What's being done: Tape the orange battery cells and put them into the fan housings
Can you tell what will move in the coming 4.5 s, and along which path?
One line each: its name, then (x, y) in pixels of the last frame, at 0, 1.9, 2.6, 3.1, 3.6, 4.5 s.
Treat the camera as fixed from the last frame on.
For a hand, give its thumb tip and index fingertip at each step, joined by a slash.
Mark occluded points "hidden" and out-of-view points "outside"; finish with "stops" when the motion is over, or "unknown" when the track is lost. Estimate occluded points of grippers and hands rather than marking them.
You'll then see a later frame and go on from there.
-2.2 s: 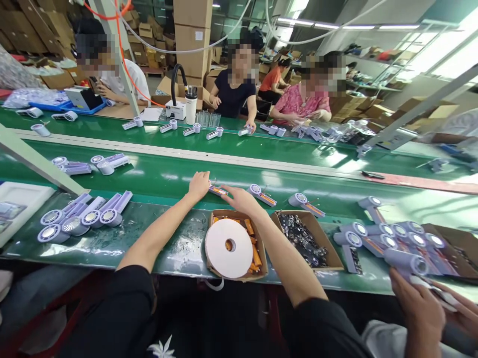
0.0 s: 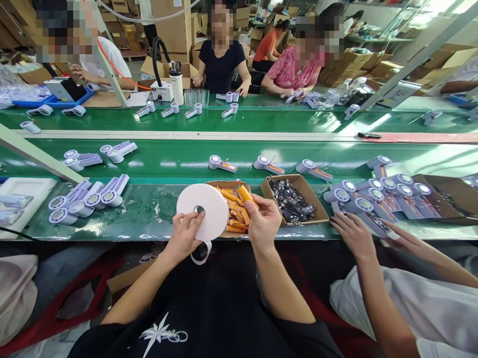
white tape roll: (202, 212) (223, 208) stops
lavender fan housing: (116, 148) (129, 152) (180, 163) (183, 161) (185, 162) (188, 155)
orange battery cell: (246, 196) hidden hidden (207, 151) (188, 159) (194, 158)
left hand: (198, 232)/(203, 212) (145, 165)/(143, 158) (179, 173)/(183, 172) (192, 164)/(190, 161) (196, 162)/(194, 160) (209, 235)/(227, 215)

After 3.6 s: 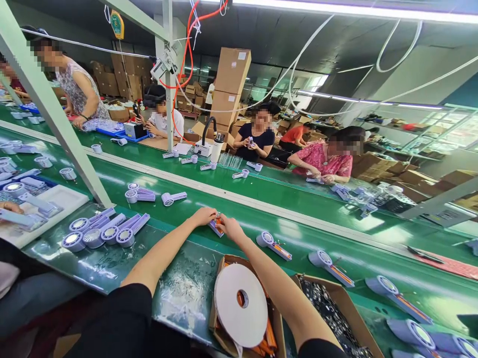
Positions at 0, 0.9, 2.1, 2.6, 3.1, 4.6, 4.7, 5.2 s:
white tape roll: (240, 303) (241, 299) (215, 262) (198, 254) (207, 269) (171, 273) stops
lavender fan housing: (213, 224) (274, 260) stops
orange battery cell: (219, 225) (282, 268) stops
orange battery cell: hidden hidden hidden hidden (264, 288) (305, 350) outside outside
left hand: (218, 219)/(217, 215) (215, 335)/(245, 312) (210, 310)/(220, 266) (195, 285)/(198, 254) (188, 295)/(208, 273) (179, 313)/(182, 279) (190, 311)/(192, 284) outside/(222, 357)
right hand: (216, 226)/(216, 221) (281, 323)/(271, 315) (251, 242)/(248, 243) (218, 335)/(219, 333) (250, 282)/(248, 269) (300, 338)/(305, 306) outside/(248, 326) outside/(219, 328)

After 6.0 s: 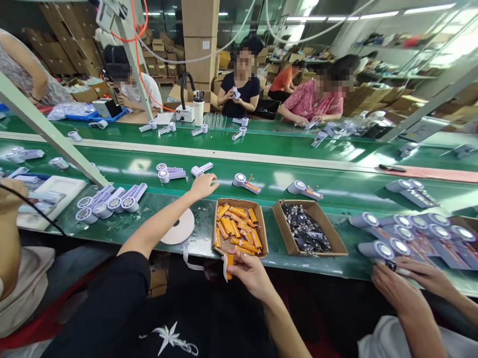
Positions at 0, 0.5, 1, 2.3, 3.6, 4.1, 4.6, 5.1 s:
white tape roll: (176, 225) (176, 225) (176, 225) (177, 221) (202, 216) (208, 215) (182, 224) (175, 223)
lavender fan housing: (201, 169) (208, 172) (205, 180) (239, 178) stops
lavender fan housing: (172, 175) (172, 175) (172, 175) (172, 175) (172, 175) (172, 175) (172, 175) (209, 176)
orange battery cell: (229, 265) (251, 258) hidden (244, 176) stops
orange battery cell: hidden hidden hidden hidden (252, 208) (244, 228) (337, 214) (302, 222)
left hand: (218, 188)/(217, 185) (210, 177)/(209, 172) (211, 182)/(210, 179) (176, 245)/(180, 228) (195, 239)/(203, 219) (199, 233)/(212, 221) (191, 252)/(190, 228) (209, 183)/(210, 183)
right hand: (226, 268)/(223, 255) (246, 262)/(242, 246) unknown

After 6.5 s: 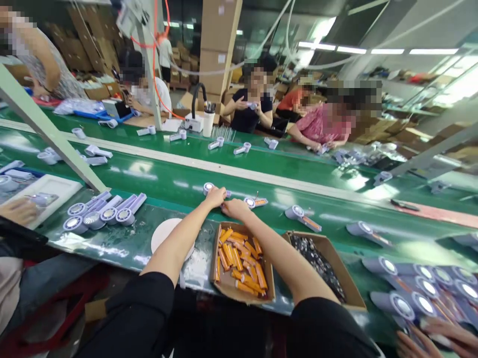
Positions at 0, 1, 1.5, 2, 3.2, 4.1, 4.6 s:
white tape roll: (170, 240) (175, 230) (184, 226) (192, 237) (199, 247) (174, 243) (175, 243)
lavender fan housing: (223, 198) (265, 215) stops
lavender fan housing: (213, 189) (213, 189) (213, 189) (213, 189) (213, 189) (213, 189) (256, 198)
orange battery cell: hidden hidden hidden (229, 263) outside (327, 291) (295, 275)
left hand: (229, 199)/(226, 194) (171, 260)/(180, 235) (191, 260)/(185, 234) (196, 270)/(192, 243) (188, 271)/(202, 253) (187, 253)/(190, 235) (242, 205)/(247, 199)
right hand: (223, 210)/(225, 207) (222, 245)/(217, 242) (196, 319)/(204, 327) (222, 233)/(225, 224) (221, 262)/(226, 250) (297, 269)/(305, 260) (257, 279)/(263, 260)

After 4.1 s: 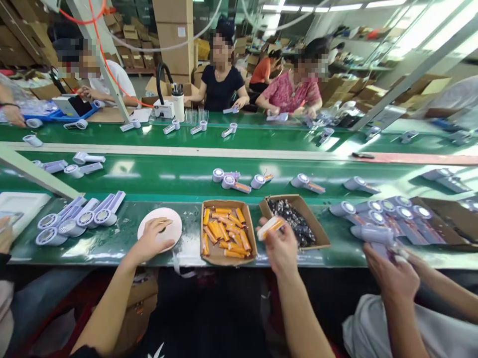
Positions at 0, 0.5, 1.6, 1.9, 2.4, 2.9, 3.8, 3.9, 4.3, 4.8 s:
white tape roll: (160, 230) (161, 230) (161, 230) (161, 230) (161, 230) (161, 230) (161, 230) (161, 229) (189, 224) (166, 219)
lavender fan housing: (225, 175) (230, 173) (199, 189) (198, 188) (200, 187) (208, 186) (215, 185) stops
orange battery cell: (271, 228) (252, 224) (190, 209) (186, 185) (191, 186) (208, 179) stops
left hand: (176, 236)/(176, 219) (223, 182)/(228, 176) (204, 191)/(202, 187) (207, 187)/(204, 184) (212, 184)/(210, 181) (215, 182)/(213, 179) (176, 223)/(178, 208) (159, 250)/(165, 229) (182, 247)/(183, 228) (176, 243)/(166, 220)
right hand: (269, 224)/(277, 216) (240, 242)/(245, 226) (226, 211)/(230, 197) (211, 188)/(214, 180) (208, 192)/(209, 186) (220, 187)/(218, 183) (252, 251)/(260, 258) (262, 263)/(271, 282) (190, 275)/(190, 277) (211, 237)/(216, 230)

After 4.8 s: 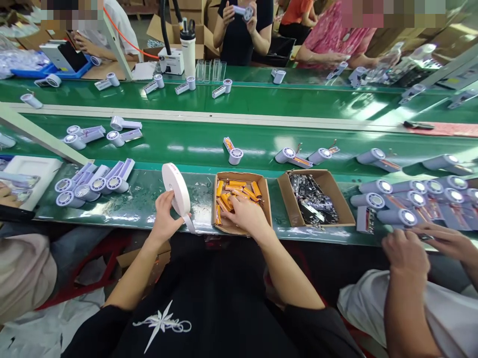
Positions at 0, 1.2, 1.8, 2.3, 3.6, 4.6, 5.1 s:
white tape roll: (176, 190) (204, 201) (207, 202) (210, 196) (172, 199) stops
lavender fan housing: (123, 136) (123, 136) (123, 136) (123, 136) (203, 157) (217, 162) (222, 156)
orange battery cell: hidden (255, 216) (248, 201) (248, 206) (258, 191) (224, 160) (227, 158)
left hand: (187, 213)/(176, 191) (193, 221)/(203, 205) (198, 221)/(208, 207) (210, 217)/(214, 201) (204, 153)/(203, 148) (222, 156)/(220, 152) (223, 152)/(220, 147)
right hand: (222, 210)/(227, 203) (262, 213)/(268, 209) (248, 209)/(254, 212) (244, 208)/(253, 195) (261, 189)/(265, 177) (223, 162)/(221, 159) (228, 160)/(225, 158)

